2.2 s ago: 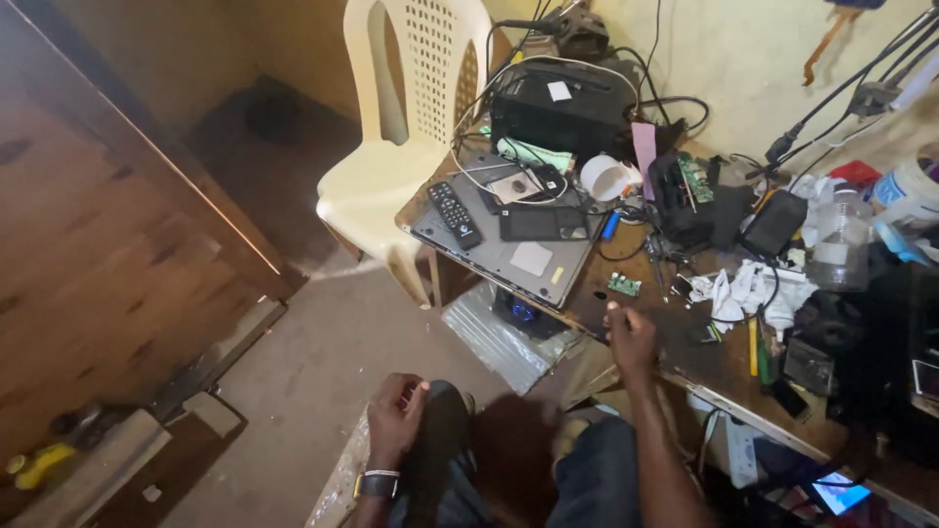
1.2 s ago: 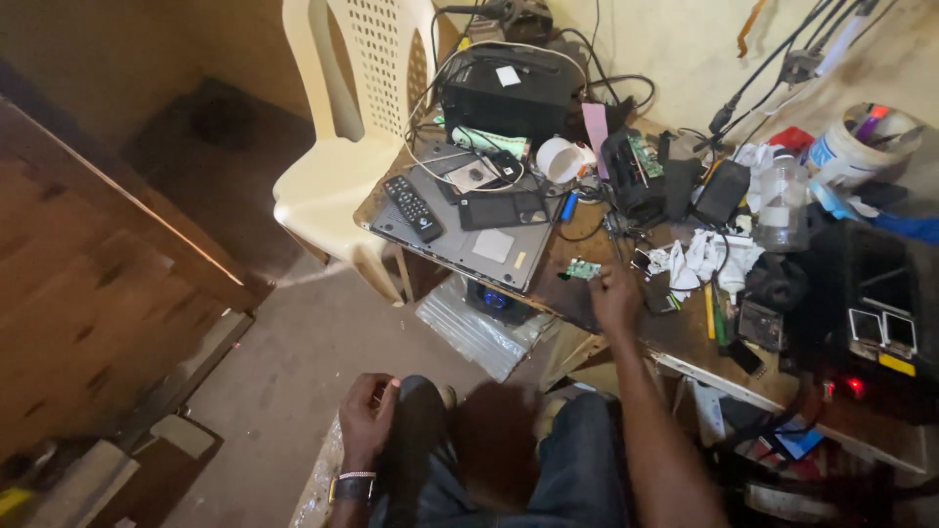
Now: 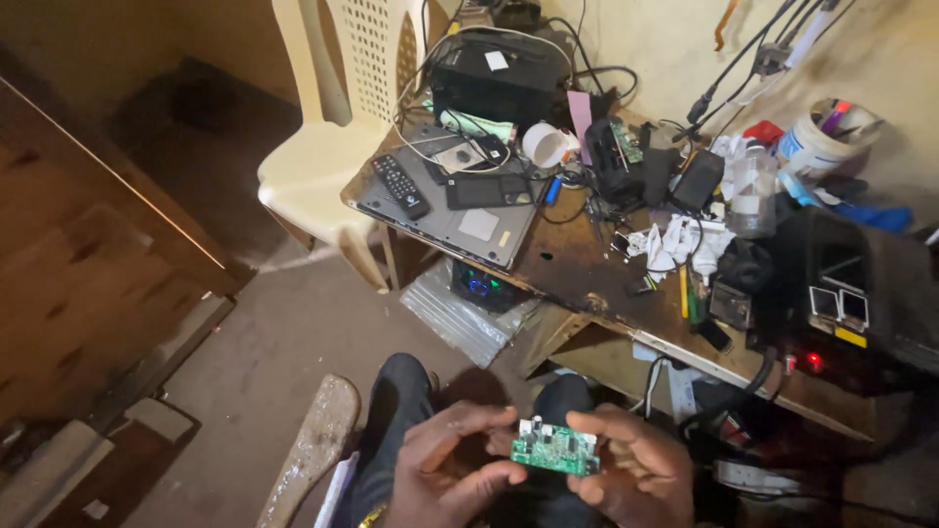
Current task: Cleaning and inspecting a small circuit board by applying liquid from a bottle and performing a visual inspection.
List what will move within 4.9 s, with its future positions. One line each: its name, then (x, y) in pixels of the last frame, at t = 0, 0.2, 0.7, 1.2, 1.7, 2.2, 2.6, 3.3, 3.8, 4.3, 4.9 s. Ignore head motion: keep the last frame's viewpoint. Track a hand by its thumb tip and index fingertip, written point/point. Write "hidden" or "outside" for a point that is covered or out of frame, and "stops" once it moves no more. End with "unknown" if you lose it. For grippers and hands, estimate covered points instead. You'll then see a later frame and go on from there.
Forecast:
small green circuit board: (555, 449) (545, 465) (548, 490) (552, 490) (551, 488) (554, 488) (555, 489) (525, 426) (502, 407) (450, 370) (495, 349)
clear plastic bottle with dark cap: (751, 192) (751, 192) (751, 192) (751, 192) (751, 192) (751, 192) (751, 192) (751, 192) (751, 192) (761, 187) (787, 155)
left hand: (526, 468)/(513, 414) (518, 490)/(506, 450) (510, 505)/(432, 444) (522, 506)/(517, 461) (523, 507)/(512, 462) (527, 506)/(517, 467) (528, 504)/(517, 469) (525, 459)/(517, 399) (487, 435)/(481, 391) (436, 383)/(437, 376) (482, 391)/(475, 355)
right hand: (587, 475)/(573, 416) (579, 500)/(569, 433) (607, 515)/(600, 451) (610, 507)/(586, 467) (617, 508)/(590, 465) (620, 506)/(588, 463) (624, 506)/(593, 458) (552, 457)/(535, 417) (639, 290)/(624, 282) (733, 204)/(782, 196) (772, 175)/(802, 144)

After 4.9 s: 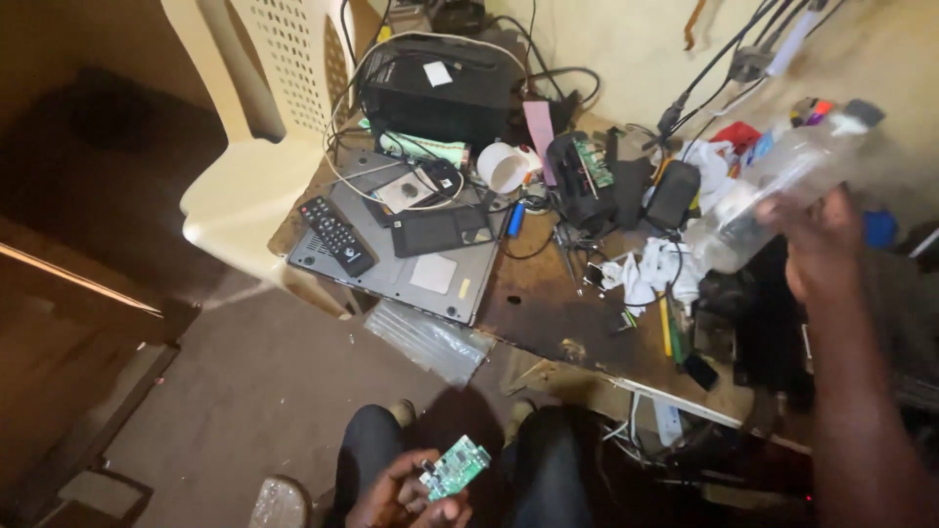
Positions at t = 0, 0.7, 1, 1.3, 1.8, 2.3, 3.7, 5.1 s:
small green circuit board: (455, 468) outside outside outside outside outside outside outside
clear plastic bottle with dark cap: (778, 188) outside outside outside outside outside outside outside
left hand: (445, 514)/(434, 460) outside outside outside outside outside outside outside
right hand: (761, 212)/(793, 173) outside/(577, 497) outside outside outside outside outside outside

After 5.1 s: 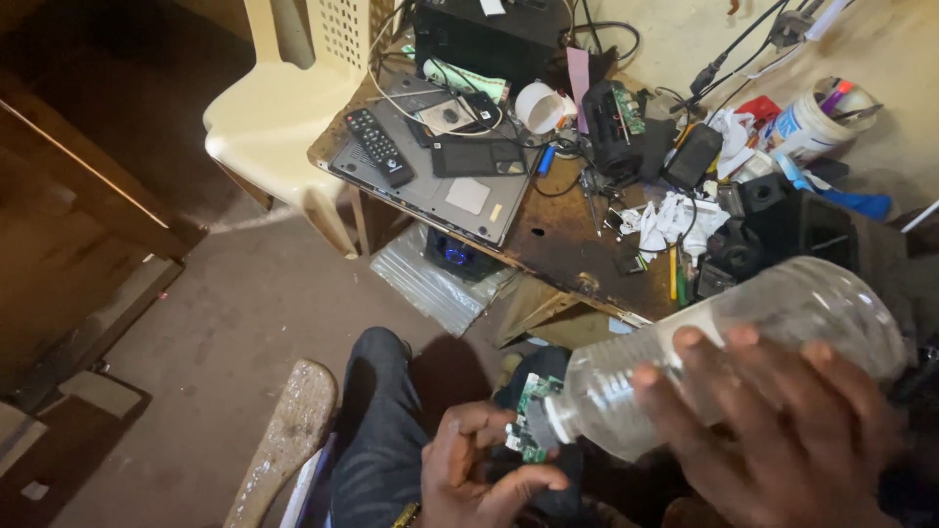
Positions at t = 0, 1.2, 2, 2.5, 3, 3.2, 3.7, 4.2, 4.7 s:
small green circuit board: (536, 417) (537, 412) (545, 438) (541, 416) (525, 403) (524, 407) (536, 448) (550, 411) (546, 389)
clear plastic bottle with dark cap: (719, 367) (734, 382) (685, 367) (697, 352) (700, 356) (684, 358) (671, 406) (769, 325) (609, 196)
left hand: (562, 464)/(512, 420) (562, 470)/(511, 417) (534, 489)/(512, 428) (558, 474)/(450, 405) (560, 461)/(502, 420) (555, 463)/(496, 419) (524, 493)/(497, 440) (554, 468)/(518, 414) (547, 436)/(515, 388)
right hand: (663, 409)/(648, 369) (642, 450)/(629, 409) (711, 404)/(694, 362) (693, 411)/(664, 362) (648, 400)/(638, 382) (640, 383)/(635, 377) (667, 471)/(699, 355) (729, 363)/(777, 327) (593, 218)/(628, 189)

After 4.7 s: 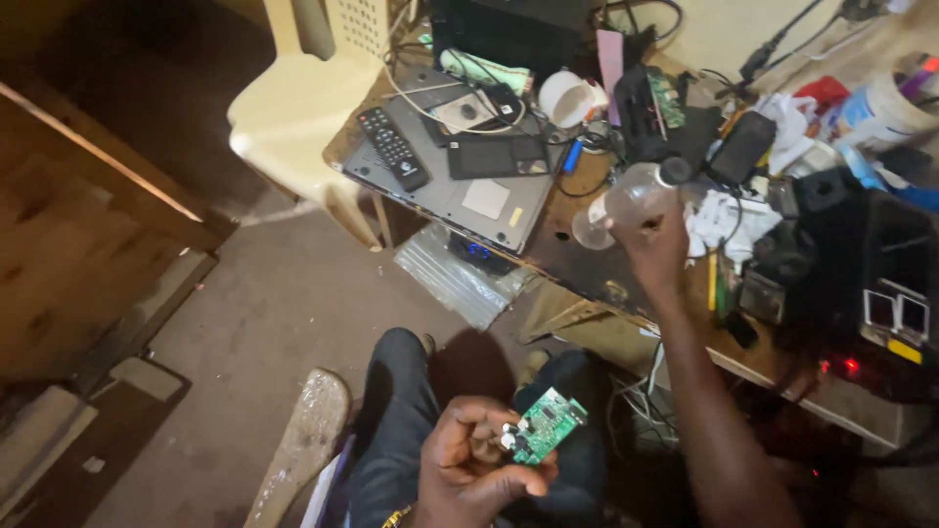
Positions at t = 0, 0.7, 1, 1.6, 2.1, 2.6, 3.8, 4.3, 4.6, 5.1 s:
small green circuit board: (544, 427) (530, 435) (507, 443) (525, 473) (536, 492) (535, 483) (553, 483) (544, 489) (551, 492) (561, 511)
clear plastic bottle with dark cap: (628, 205) (595, 194) stops
left hand: (542, 480)/(511, 423) (523, 491)/(499, 431) (516, 499)/(491, 444) outside/(493, 457) outside/(505, 484) outside/(510, 494) outside/(518, 479) outside/(526, 489) outside/(518, 484) outside/(528, 491)
right hand: (613, 224)/(653, 192) (557, 471)/(568, 423) (512, 487)/(497, 451) (555, 504)/(578, 505) (559, 502)/(570, 471) (529, 490)/(539, 445) outside/(637, 517) outside outside outside

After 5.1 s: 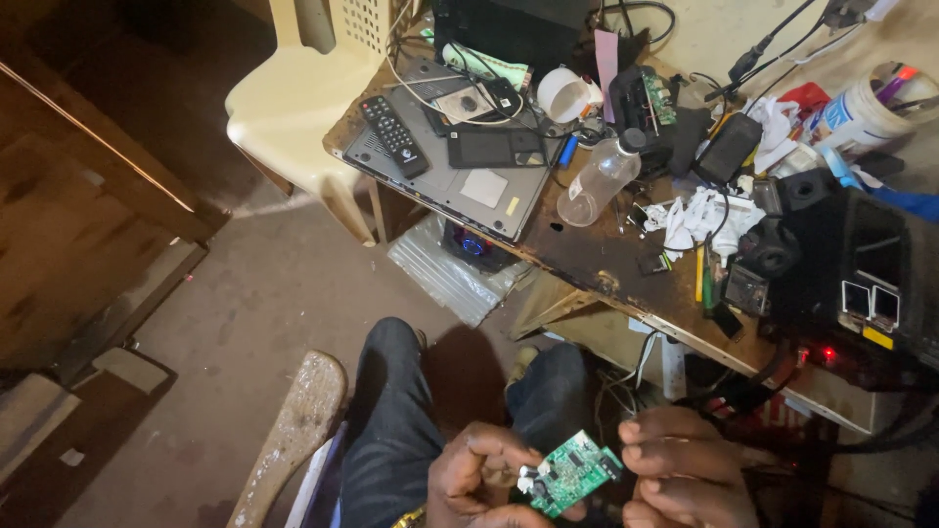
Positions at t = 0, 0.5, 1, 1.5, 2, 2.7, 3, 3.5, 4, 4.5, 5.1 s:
small green circuit board: (569, 474) (568, 470) (552, 484) (567, 488) (565, 490) stops
left hand: (547, 507)/(536, 457) (559, 480)/(525, 501) (552, 513)/(514, 455) (537, 511)/(544, 450) (530, 510)/(540, 451) (523, 507)/(537, 449) (523, 508)/(539, 453) (527, 502)/(536, 445) (524, 510)/(533, 447) stops
right hand: (637, 497)/(655, 485) (575, 473)/(590, 446) (579, 471)/(566, 442) (613, 525)/(602, 468) (622, 512)/(594, 461) (602, 523)/(586, 464) (562, 503)/(578, 463) outside/(587, 491) outside/(579, 498) outside/(579, 482) outside/(573, 496)

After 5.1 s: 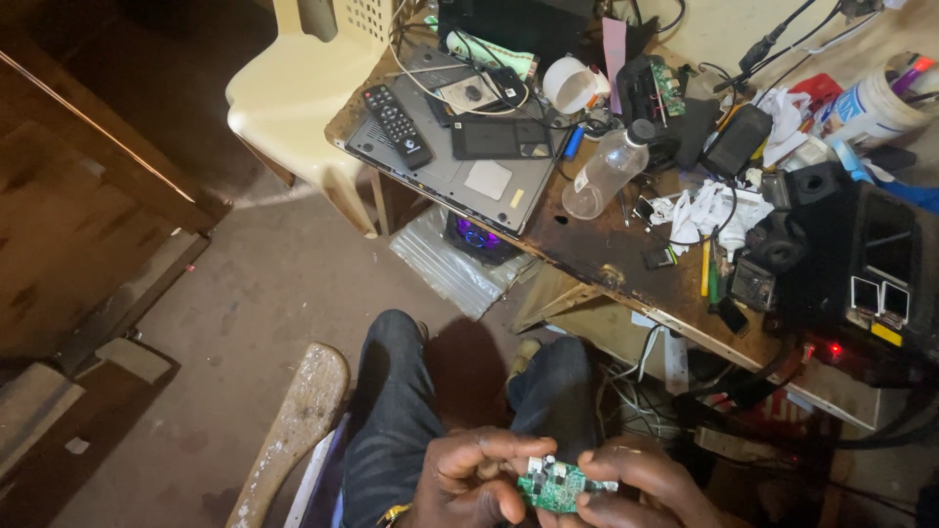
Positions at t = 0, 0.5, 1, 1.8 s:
small green circuit board: (565, 487) (562, 469) (564, 442) (552, 402)
left hand: (525, 498)/(543, 438) (525, 504)/(542, 425) (547, 469)/(542, 403) (528, 419)/(522, 361)
right hand: outside/(579, 490) (575, 520)/(577, 488) (589, 498)/(595, 445) (858, 402)/(864, 382)

